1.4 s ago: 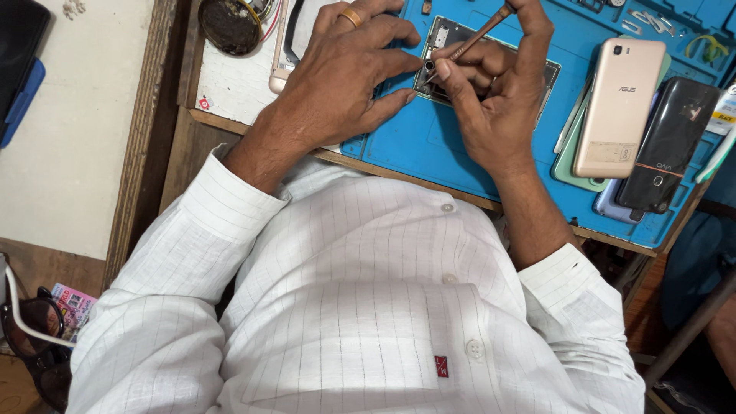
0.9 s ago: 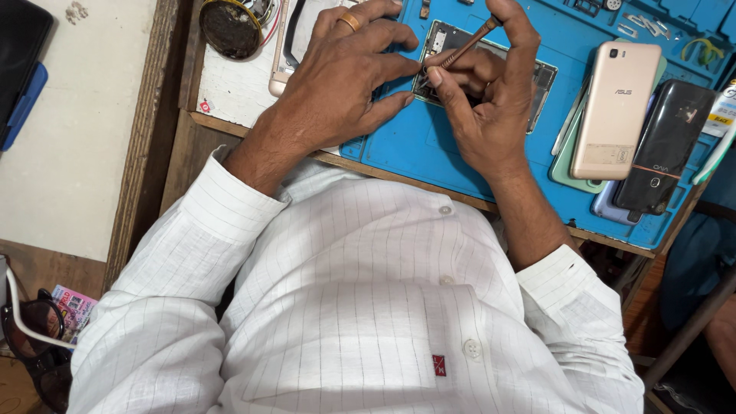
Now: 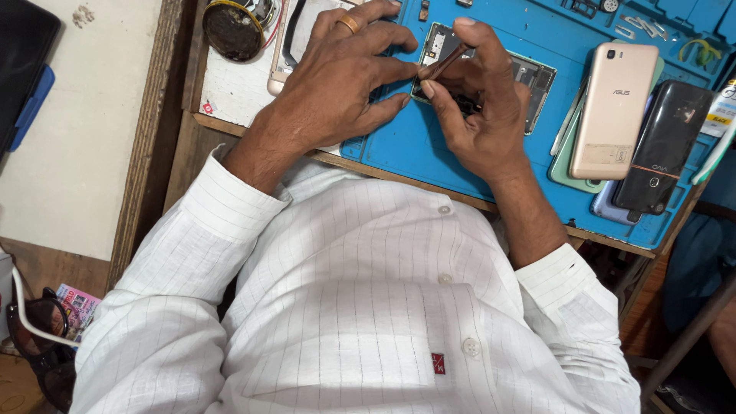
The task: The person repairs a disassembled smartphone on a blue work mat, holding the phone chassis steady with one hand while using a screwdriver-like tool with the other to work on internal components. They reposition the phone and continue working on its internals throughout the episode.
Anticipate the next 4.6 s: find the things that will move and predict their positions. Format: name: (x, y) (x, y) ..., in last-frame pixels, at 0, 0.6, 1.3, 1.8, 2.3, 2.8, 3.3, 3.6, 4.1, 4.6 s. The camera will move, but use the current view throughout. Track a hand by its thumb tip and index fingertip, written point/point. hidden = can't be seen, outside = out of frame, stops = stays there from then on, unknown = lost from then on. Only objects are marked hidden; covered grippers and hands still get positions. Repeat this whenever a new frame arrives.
copper-colored precision screwdriver: (445, 63) (440, 61) (443, 61) (443, 64) (440, 65) (442, 65) (447, 64) (438, 71) (435, 76) (427, 79)
right hand: (423, 82)/(466, 32) (417, 79)/(463, 32) (422, 80)/(462, 32) (422, 80)/(462, 34) (419, 82)/(459, 33) (420, 84)/(459, 32) (427, 81)/(468, 36) (424, 83)/(455, 41) (420, 87)/(447, 50) (412, 93)/(438, 52)

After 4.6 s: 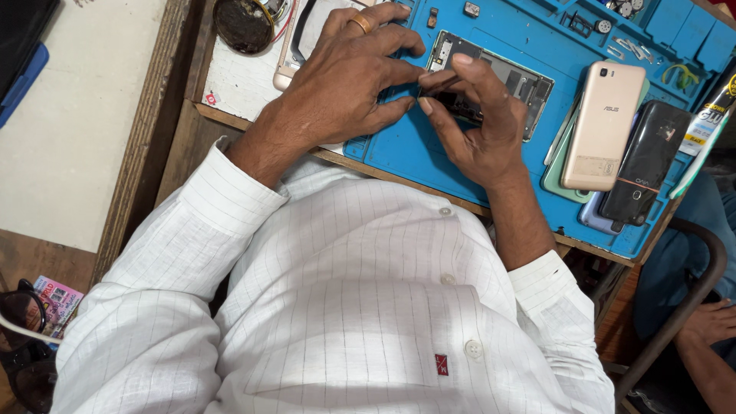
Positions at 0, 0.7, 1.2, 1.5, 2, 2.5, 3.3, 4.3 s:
copper-colored precision screwdriver: (443, 85) (445, 78) (452, 71) (498, 56) (570, 38) (560, 42) (558, 53) (461, 63)
left hand: (412, 105)/(415, 84) (411, 104)/(418, 80) (413, 103)/(418, 80) (411, 103)/(416, 80) (417, 108)/(414, 104) (414, 106)/(409, 98) (410, 108)/(409, 96) (407, 114)/(412, 87)
right hand: (425, 98)/(458, 59) (427, 88)/(461, 48) (434, 87)/(472, 41) (474, 71)/(550, 25) (530, 50)/(643, 21) (527, 56)/(638, 25) (553, 53)/(673, 28) (440, 80)/(494, 29)

